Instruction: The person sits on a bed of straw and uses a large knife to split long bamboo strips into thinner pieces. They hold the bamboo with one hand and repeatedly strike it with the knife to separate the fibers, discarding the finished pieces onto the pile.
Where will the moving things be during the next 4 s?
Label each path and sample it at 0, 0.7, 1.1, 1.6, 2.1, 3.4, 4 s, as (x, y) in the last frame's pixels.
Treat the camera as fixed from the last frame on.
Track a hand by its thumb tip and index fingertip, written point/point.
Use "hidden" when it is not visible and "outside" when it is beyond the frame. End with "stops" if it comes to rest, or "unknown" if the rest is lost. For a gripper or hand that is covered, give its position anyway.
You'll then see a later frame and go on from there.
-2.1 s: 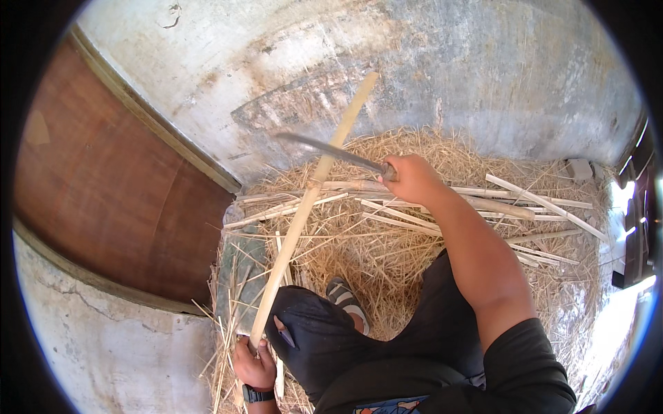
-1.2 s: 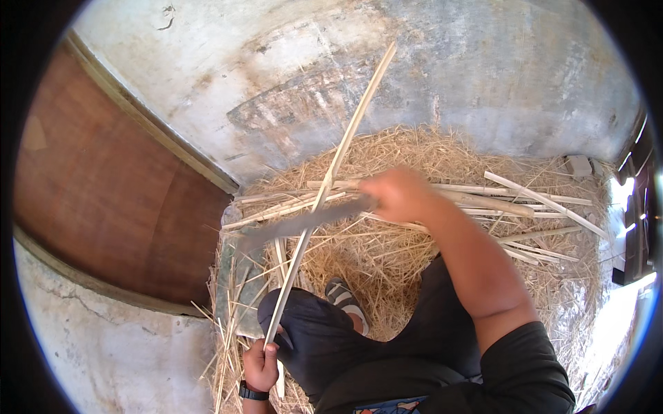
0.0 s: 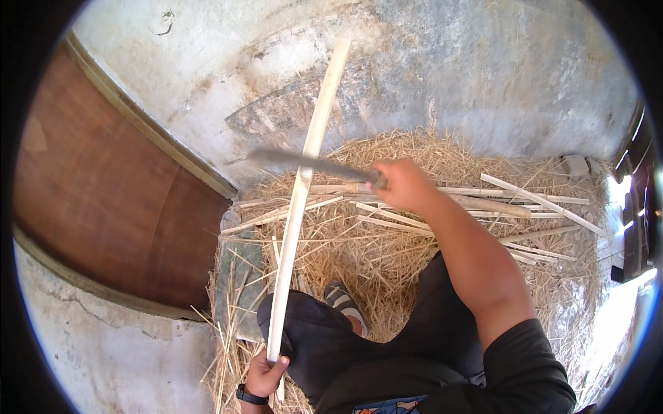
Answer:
long pale bamboo strip: (300, 193) (320, 205) (306, 201) (320, 208) (317, 211) (314, 196) (334, 205)
large steel knife: (319, 165) (304, 256) (297, 254) (305, 254) (307, 221) (303, 238) (310, 233)
left hand: (287, 357)/(284, 360) (278, 357)/(293, 378) (279, 357)/(293, 380) (286, 358)/(297, 382) (286, 355)/(298, 378) (273, 345)/(273, 350) (270, 340)/(268, 345)
right hand: (375, 192)/(374, 184) (361, 214)/(359, 207) (358, 216)/(354, 207) (355, 215)/(354, 206) (361, 209)/(356, 199) (369, 204)/(363, 198) (377, 206)/(373, 201)

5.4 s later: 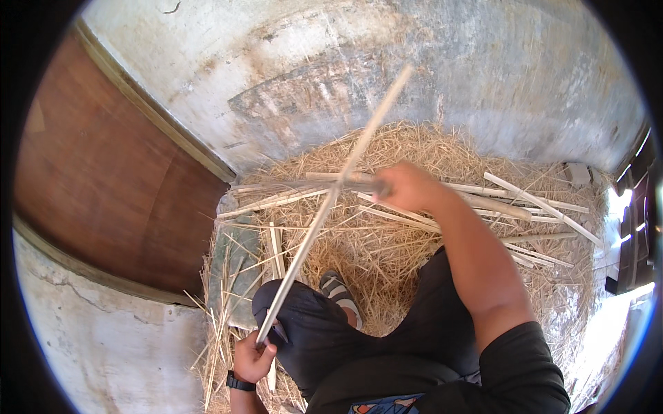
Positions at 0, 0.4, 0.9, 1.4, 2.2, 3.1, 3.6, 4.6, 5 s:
long pale bamboo strip: (331, 197) (317, 196) (323, 198) (325, 202) (323, 188) (335, 197) (325, 190) (306, 183) (317, 181)
large steel knife: (326, 185) (304, 240) (310, 223) (308, 218) (357, 128) (320, 195) (306, 204) (329, 170) (294, 244)
left hand: (276, 344)/(267, 349) (277, 336)/(266, 342) (263, 325)/(254, 330) (264, 329)/(260, 336) (270, 338)/(264, 342) (278, 337)/(273, 338) (269, 340)/(267, 348) (252, 329)/(255, 336) (265, 334)/(274, 339)
right hand: (374, 200)/(378, 193) (363, 227)/(366, 216) (367, 223)/(372, 208) (367, 218)/(367, 201) (393, 174)/(395, 165) (371, 207)/(373, 197) (364, 201)/(365, 192) (369, 194)/(372, 185) (352, 237)/(351, 219)

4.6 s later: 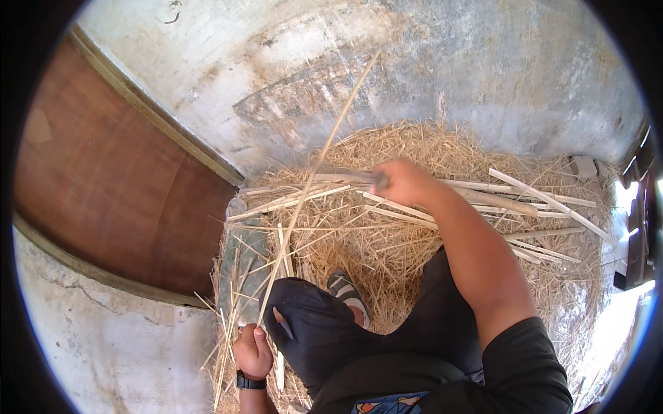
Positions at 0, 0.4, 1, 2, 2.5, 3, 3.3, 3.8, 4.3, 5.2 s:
long pale bamboo strip: (310, 184) (320, 182) (310, 189) (302, 195) (322, 205) (307, 202) (302, 215) (314, 217) (320, 218) (327, 174)
large steel knife: (331, 171) (299, 243) (344, 142) (309, 194) (332, 166) (315, 176) (364, 123) (368, 129) (375, 120) (311, 219)
left hand: (259, 327)/(262, 334) (271, 331)/(280, 336) (273, 333)/(272, 339) (267, 332)/(280, 347) (266, 337)/(273, 352) (254, 339)/(254, 349) (246, 345)/(246, 357) (246, 344)/(244, 348) (252, 344)/(248, 345) (271, 325)/(278, 330)
right hand: (371, 194)/(374, 184) (355, 236)/(354, 218) (373, 193)/(380, 184) (362, 209)/(363, 199) (377, 188)/(381, 185) (367, 196)/(370, 190) (388, 173)/(393, 166) (395, 171)/(398, 166) (400, 166)/(404, 159) (364, 205)/(368, 197)

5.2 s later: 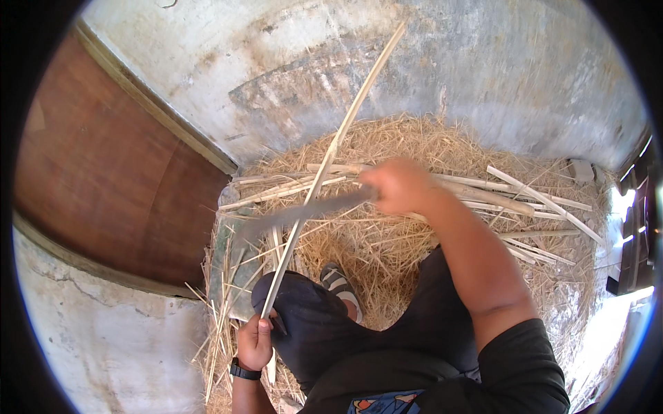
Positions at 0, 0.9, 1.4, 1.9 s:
long pale bamboo strip: (326, 164) (309, 176) (330, 185) (231, 175)
large steel knife: (309, 210) (298, 231) (304, 222) (340, 137)
left hand: (265, 319)/(272, 324) (284, 326)/(279, 331) (269, 320)/(265, 324) (229, 326)/(239, 335)
right hand: (364, 197)/(368, 189) (364, 204)/(356, 199) (371, 205)/(370, 192) (384, 181)/(390, 167)

